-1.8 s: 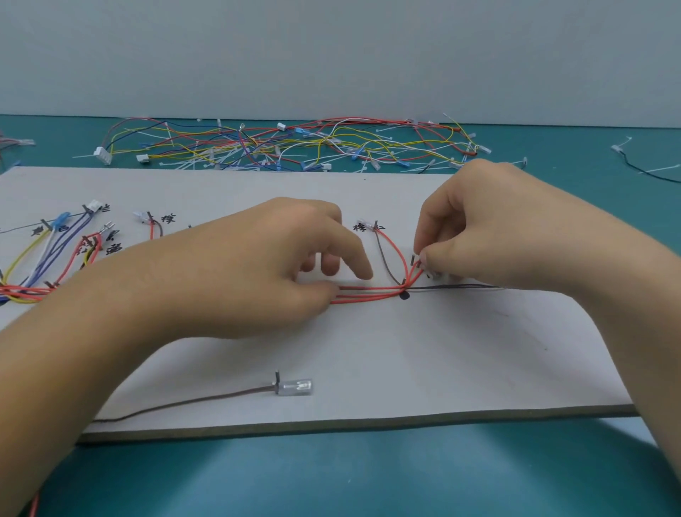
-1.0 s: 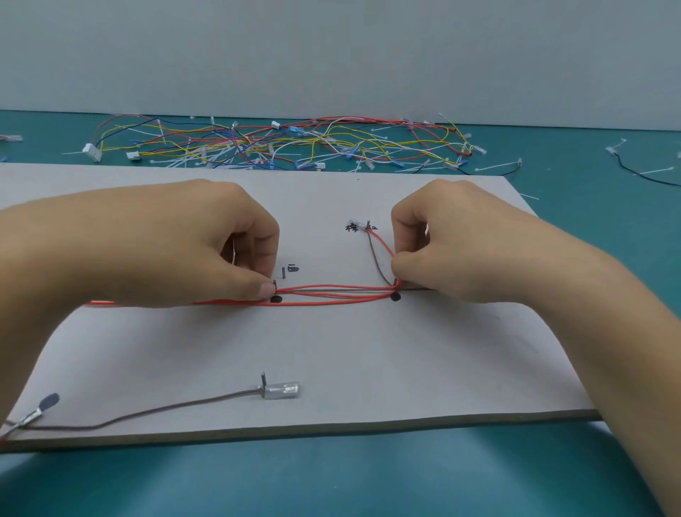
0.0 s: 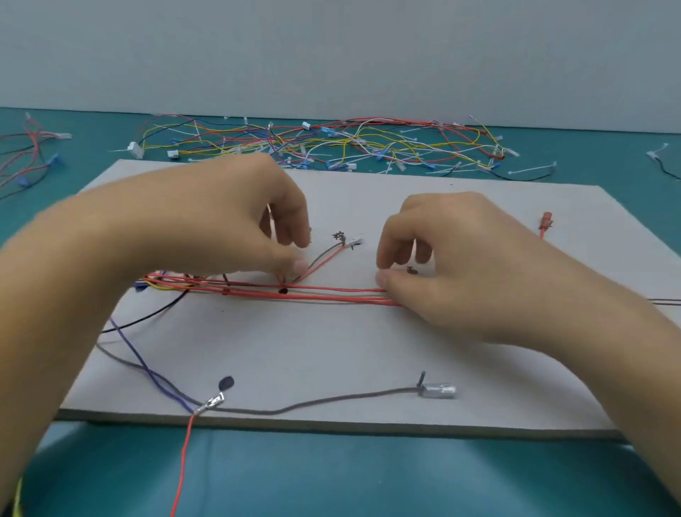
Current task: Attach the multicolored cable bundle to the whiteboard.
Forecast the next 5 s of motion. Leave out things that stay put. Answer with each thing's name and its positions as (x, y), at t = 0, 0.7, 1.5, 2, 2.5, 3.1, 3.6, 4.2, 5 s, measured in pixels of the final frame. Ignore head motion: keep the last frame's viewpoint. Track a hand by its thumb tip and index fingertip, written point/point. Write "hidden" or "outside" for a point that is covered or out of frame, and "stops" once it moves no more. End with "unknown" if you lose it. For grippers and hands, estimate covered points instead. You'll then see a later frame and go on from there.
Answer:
multicolored cable bundle: (283, 292) (292, 292) (319, 294) (326, 297) (388, 290) (346, 285) (339, 283) (348, 284) (364, 286)
left hand: (318, 260)/(313, 248) (295, 287)/(304, 282) (302, 291)/(306, 268) (323, 288)/(320, 288) (383, 275)/(371, 278) (242, 191)/(221, 211) (180, 232)/(191, 236) (170, 266)/(165, 258) (241, 217)/(240, 217)
right hand: (384, 266)/(388, 271) (400, 276)/(417, 284) (430, 229)/(455, 243) (376, 277)/(394, 287) (435, 271)/(448, 282) (366, 424)/(388, 362) (388, 367)/(393, 359) (411, 314)/(409, 310) (446, 286)/(425, 283)

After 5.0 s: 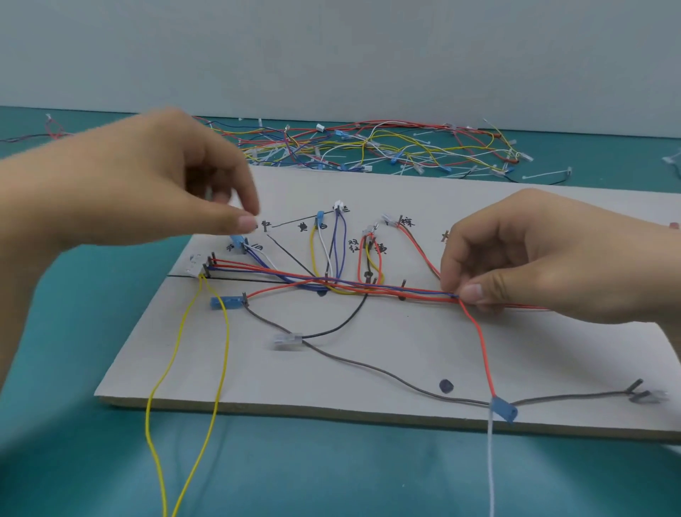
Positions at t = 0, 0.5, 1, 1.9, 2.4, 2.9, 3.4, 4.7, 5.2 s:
left hand: (270, 224)/(264, 222) (332, 279)/(332, 281) (337, 280)/(319, 286) (342, 287)/(289, 253) (264, 212)/(284, 201) (263, 212)/(285, 208) (263, 209)/(280, 211) (262, 223)/(279, 224) (270, 241)/(277, 225)
right hand: (467, 293)/(445, 290) (458, 266)/(448, 272) (450, 224)/(444, 236) (363, 184)/(350, 190) (354, 186)/(348, 187) (358, 170)/(341, 182) (355, 176)/(332, 186) (356, 182)/(328, 195) (280, 227)/(293, 228)

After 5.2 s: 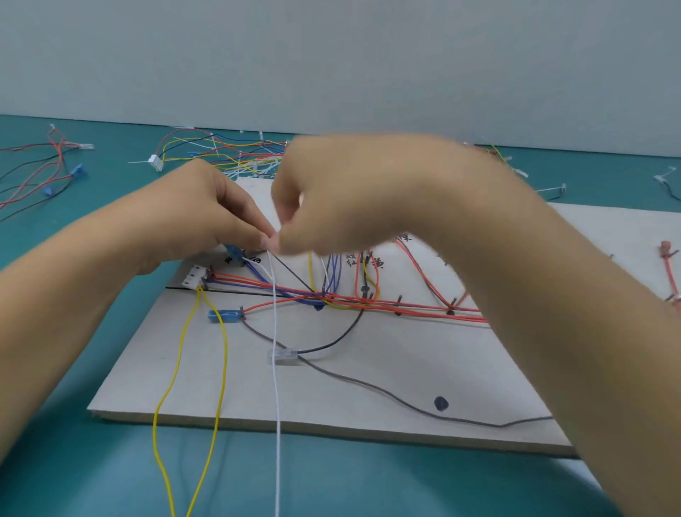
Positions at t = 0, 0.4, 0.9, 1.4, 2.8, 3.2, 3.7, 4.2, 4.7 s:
multicolored cable bundle: (380, 306) (285, 292) (358, 303) (382, 306) (344, 299) (329, 302) (359, 304) (382, 307) (387, 308)
left hand: (268, 254)/(275, 239) (273, 246)/(276, 238) (275, 235)/(273, 229) (319, 291)/(335, 302) (321, 289)/(319, 297) (319, 293)/(322, 280) (344, 297)/(350, 300) (374, 295)/(384, 302) (380, 296)/(378, 303)
right hand: (279, 242)/(291, 243) (294, 337)/(309, 335) (373, 310)/(370, 321) (414, 295)/(419, 306) (359, 298)/(352, 293) (376, 280)/(379, 272) (445, 295)/(454, 300) (454, 301)/(473, 296) (464, 304)/(478, 298)

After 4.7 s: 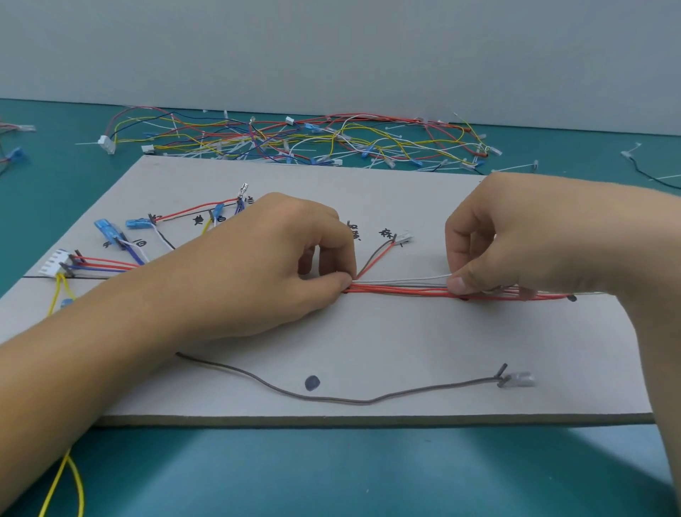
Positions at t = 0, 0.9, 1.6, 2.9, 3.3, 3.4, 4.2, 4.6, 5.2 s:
multicolored cable bundle: (354, 288) (289, 274) (313, 283) (319, 284) (328, 281) (316, 281) (290, 279) (282, 278) (278, 278)
left hand: (349, 277)/(347, 285) (273, 265)/(285, 264) (316, 285)/(380, 282) (328, 299)/(379, 276) (316, 268)/(352, 262) (311, 257)/(336, 258) (265, 265)/(277, 265) (266, 262)/(271, 262) (267, 260)/(272, 268)
right hand: (436, 282)/(450, 275) (383, 269)/(393, 261) (414, 265)/(411, 271) (401, 259)/(383, 261) (416, 236)/(386, 251) (421, 225)/(392, 242) (385, 249)/(397, 261) (392, 256)/(396, 264) (388, 259)/(400, 261)

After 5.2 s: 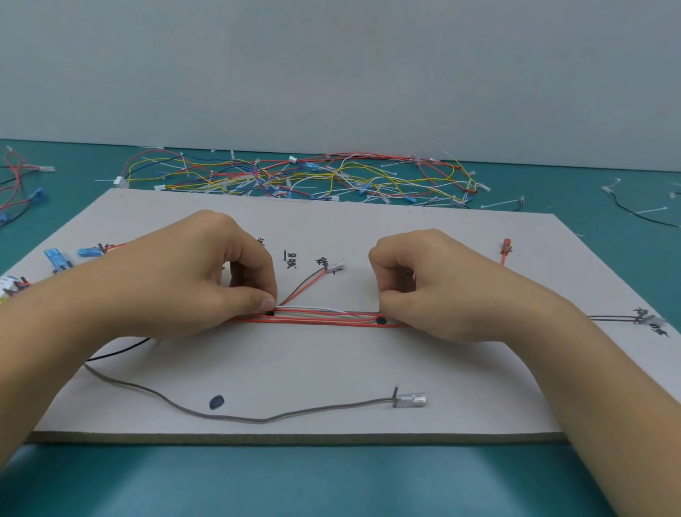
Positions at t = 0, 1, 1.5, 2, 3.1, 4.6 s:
multicolored cable bundle: (282, 316) (294, 324) (294, 323) (294, 322) (337, 322) (334, 324)
left hand: (272, 299)/(276, 306) (287, 269)/(280, 280) (269, 311)/(275, 307) (254, 301)/(264, 311) (129, 338)/(163, 313) (280, 264)/(259, 282)
right hand: (384, 295)/(395, 298) (367, 296)/(367, 297) (338, 311)/(355, 316) (343, 307)/(359, 315) (394, 310)/(396, 312) (387, 242)/(377, 251)

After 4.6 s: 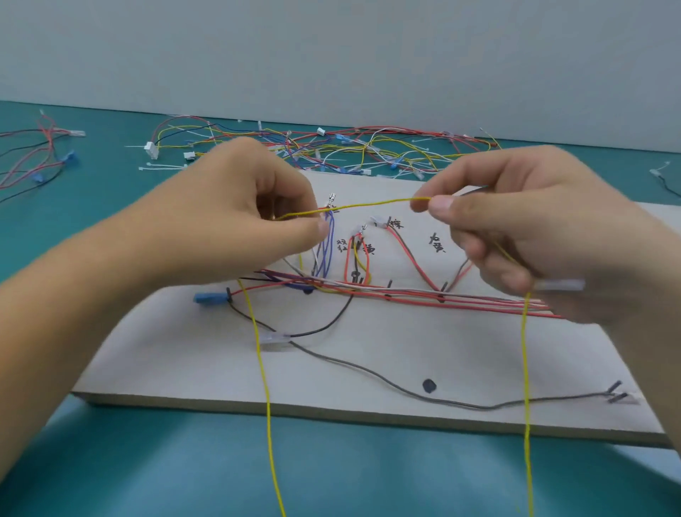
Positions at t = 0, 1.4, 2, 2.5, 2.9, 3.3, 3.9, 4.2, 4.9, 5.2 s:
multicolored cable bundle: (378, 292) (384, 291) (387, 293) (386, 293) (388, 293) (388, 294) (388, 293) (391, 293) (408, 299) (397, 299)
left hand: (326, 227)/(301, 246) (313, 278)/(309, 277) (314, 281)/(312, 274) (316, 283)/(317, 268) (315, 280)/(320, 267) (318, 277)/(324, 265) (321, 282)/(332, 265) (305, 276)/(397, 286) (328, 291)/(436, 281) (325, 294)/(437, 281)
right hand: (438, 208)/(429, 217) (476, 288)/(472, 295) (449, 267)/(470, 252) (471, 217)/(456, 224) (480, 220)/(479, 228) (485, 241)/(486, 245) (479, 244)/(476, 252) (477, 243)/(475, 255) (457, 230)/(464, 239) (438, 226)/(444, 235)

